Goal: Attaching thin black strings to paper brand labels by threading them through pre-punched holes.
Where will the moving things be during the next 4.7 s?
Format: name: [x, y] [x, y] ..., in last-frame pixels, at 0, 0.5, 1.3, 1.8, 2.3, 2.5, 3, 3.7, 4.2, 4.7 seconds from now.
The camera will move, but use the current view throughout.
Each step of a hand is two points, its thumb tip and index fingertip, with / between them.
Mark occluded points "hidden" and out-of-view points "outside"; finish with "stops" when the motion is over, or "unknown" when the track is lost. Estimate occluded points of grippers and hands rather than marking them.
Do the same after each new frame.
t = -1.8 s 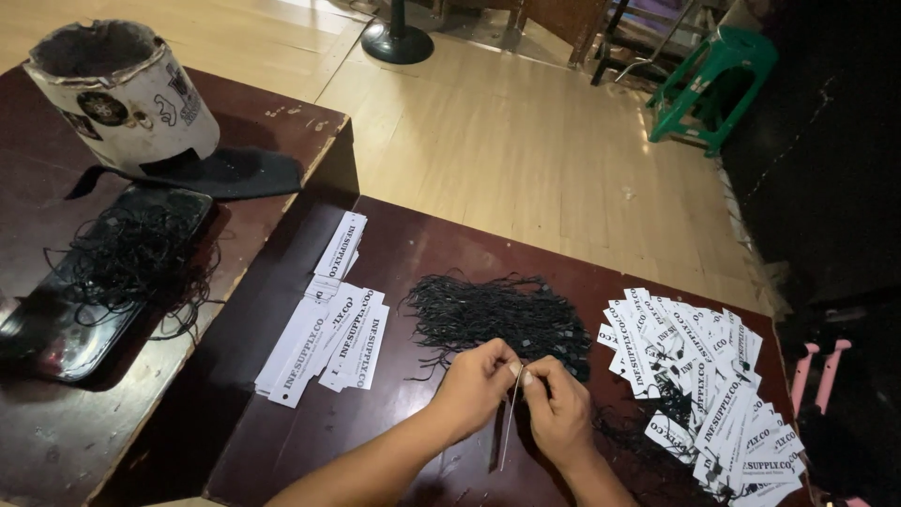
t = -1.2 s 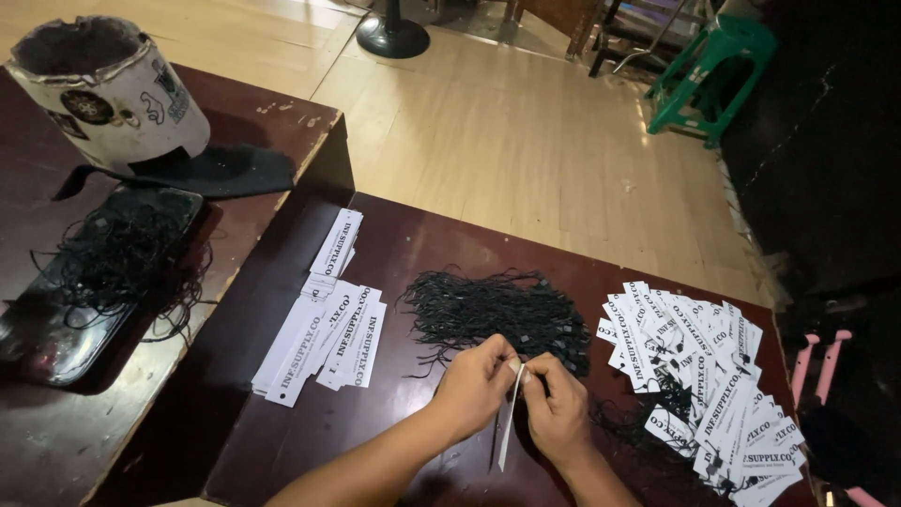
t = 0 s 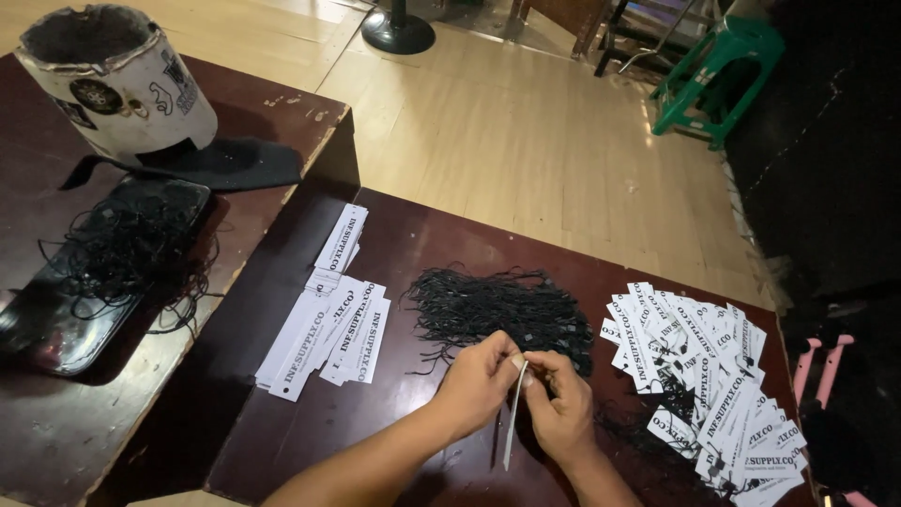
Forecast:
white paper brand label: [514, 415] [502, 410] [542, 354] [561, 341] [563, 343] [570, 346] [544, 315] [551, 318] [593, 327] [681, 332]
thin black string: [521, 362] [522, 364] [499, 362] [526, 375] [511, 361] [510, 362] [515, 365] [511, 366] [601, 371] hidden
left hand: [518, 359]/[515, 371] [508, 353]/[507, 365] [470, 301]/[462, 318] [525, 373]/[527, 372] [492, 316]/[486, 331] [487, 314]/[482, 330] [515, 347]/[508, 352] [510, 337]/[501, 359] [536, 378]/[537, 375] [535, 381]/[541, 376]
right hand: [530, 375]/[529, 357] [526, 381]/[530, 364] [528, 373]/[528, 373] [541, 365]/[538, 368] [540, 367]/[534, 368] [538, 369]/[533, 372] [530, 372]/[525, 372] [511, 386]/[525, 343] [603, 347]/[594, 356] [651, 340]/[670, 332]

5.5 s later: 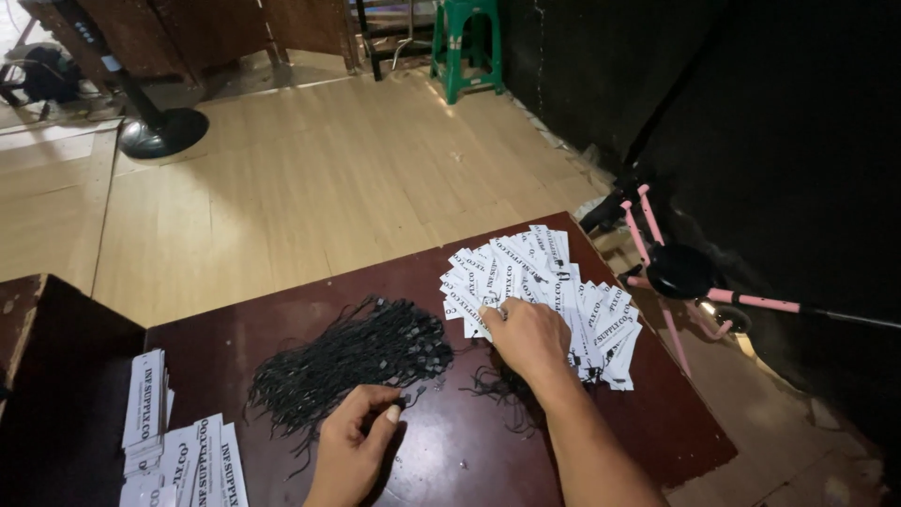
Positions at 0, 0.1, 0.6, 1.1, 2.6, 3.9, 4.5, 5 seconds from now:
white paper brand label: [501, 280] [499, 280] [491, 302] stops
thin black string: hidden hidden [406, 398] [410, 397] [403, 405] [393, 404] stops
right hand: [485, 308]/[506, 316] [484, 307]/[506, 312] [462, 330]/[462, 334] [435, 387]/[429, 387] [413, 402]/[421, 398] [398, 393]/[399, 397] [401, 387]/[409, 393] [397, 417]/[379, 391]

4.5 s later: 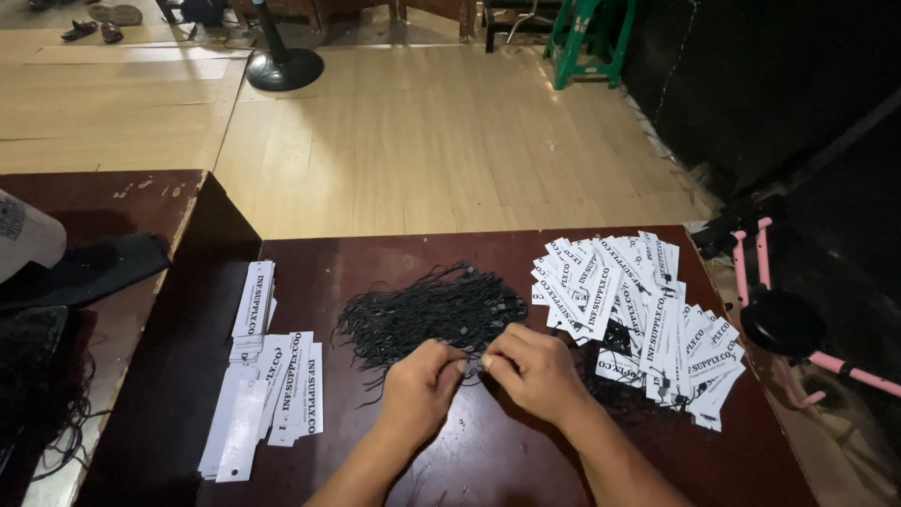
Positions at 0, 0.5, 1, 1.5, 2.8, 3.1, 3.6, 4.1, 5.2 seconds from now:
right hand: [487, 352]/[492, 360] [472, 378]/[459, 350] [472, 384]/[456, 348] [493, 356]/[496, 368] [485, 370]/[479, 359] [468, 379]/[463, 371] [468, 373]/[469, 381] [469, 366]/[478, 376] [469, 366]/[472, 374]

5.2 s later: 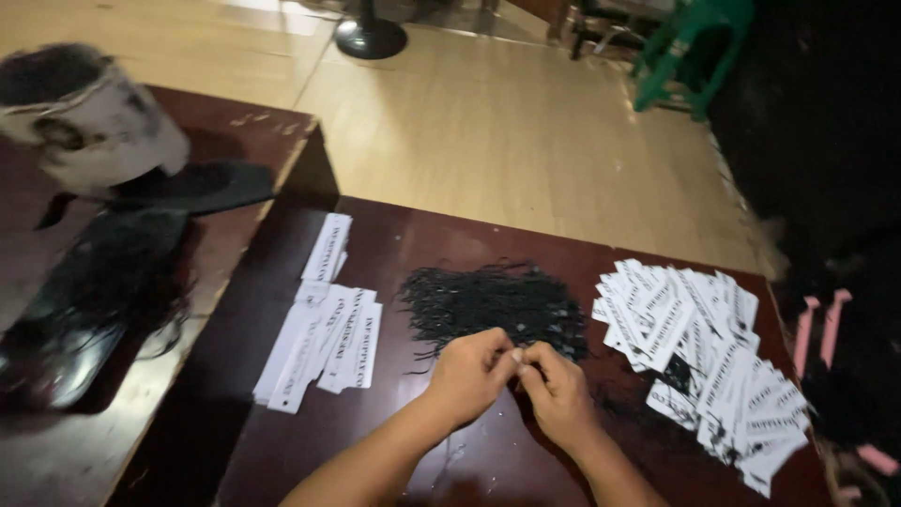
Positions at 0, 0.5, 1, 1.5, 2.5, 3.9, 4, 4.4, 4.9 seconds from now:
thin black string: [518, 358] [512, 356] [507, 374] stops
white paper brand label: [301, 365] [301, 365] [301, 365] hidden hidden [335, 297] [337, 292] [336, 281] [353, 298]
left hand: [516, 355]/[508, 362] [505, 354]/[501, 352] [390, 324]/[381, 323] [355, 317]/[321, 291] [333, 319]/[330, 316] [358, 294]/[344, 280] [357, 293]/[338, 269] [351, 281]/[333, 260] [361, 304]/[363, 287]

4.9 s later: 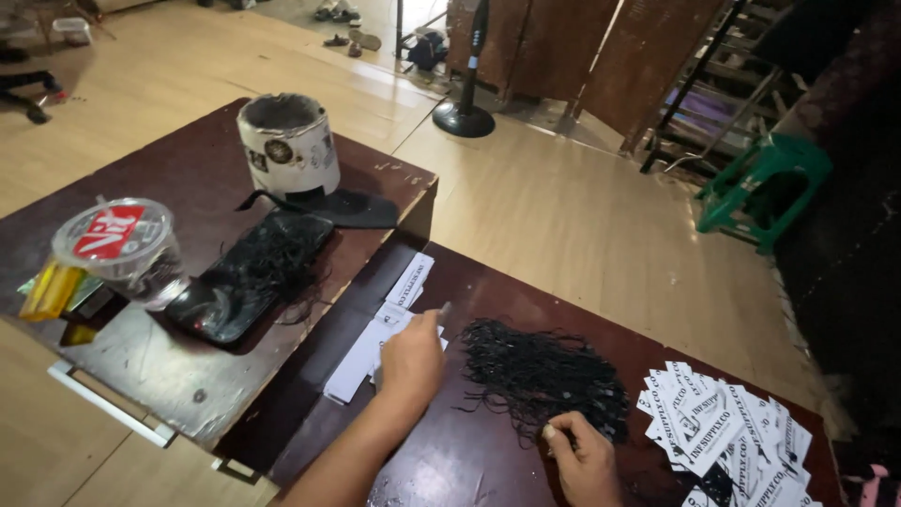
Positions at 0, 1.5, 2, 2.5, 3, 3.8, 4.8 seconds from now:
thin black string: [546, 432] [552, 426] [580, 419] [582, 419] [574, 422] stops
white paper brand label: [431, 327] [541, 420] [548, 425] [567, 403] [557, 402] [548, 428] [544, 436]
left hand: [430, 336]/[435, 322] [541, 417]/[569, 409] [558, 416]/[560, 423] [546, 397]/[564, 378] [554, 400]/[560, 372] [562, 409]/[565, 406] [564, 418]/[570, 415]
right hand: [551, 428]/[549, 437] [556, 425]/[554, 436] [586, 418]/[586, 416] [586, 412]/[584, 421] [578, 414]/[574, 423] stops

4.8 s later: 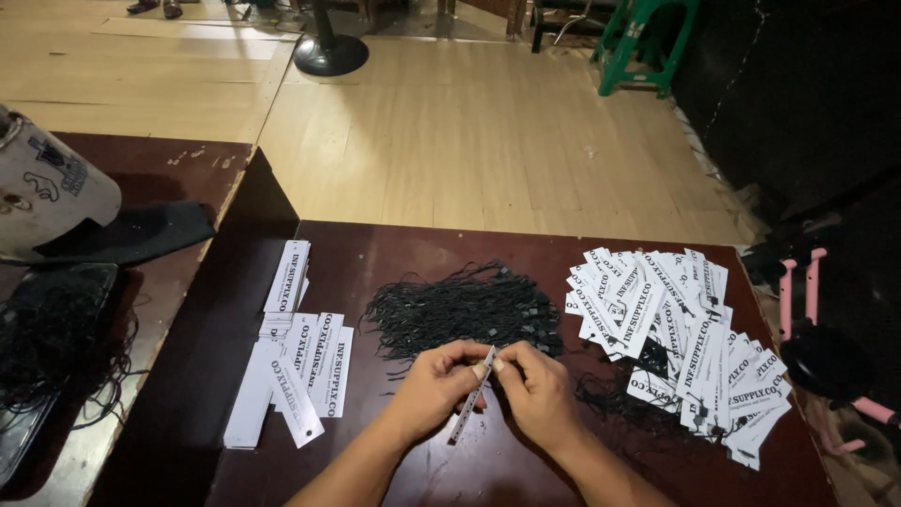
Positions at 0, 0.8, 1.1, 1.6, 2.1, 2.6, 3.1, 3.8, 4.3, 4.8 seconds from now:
white paper brand label: [473, 394] [473, 397] [473, 397] [471, 405] [469, 411] [474, 411] stops
left hand: [489, 367]/[496, 358] [491, 371]/[498, 361] [489, 372]/[491, 360] [487, 365]/[486, 373] stops

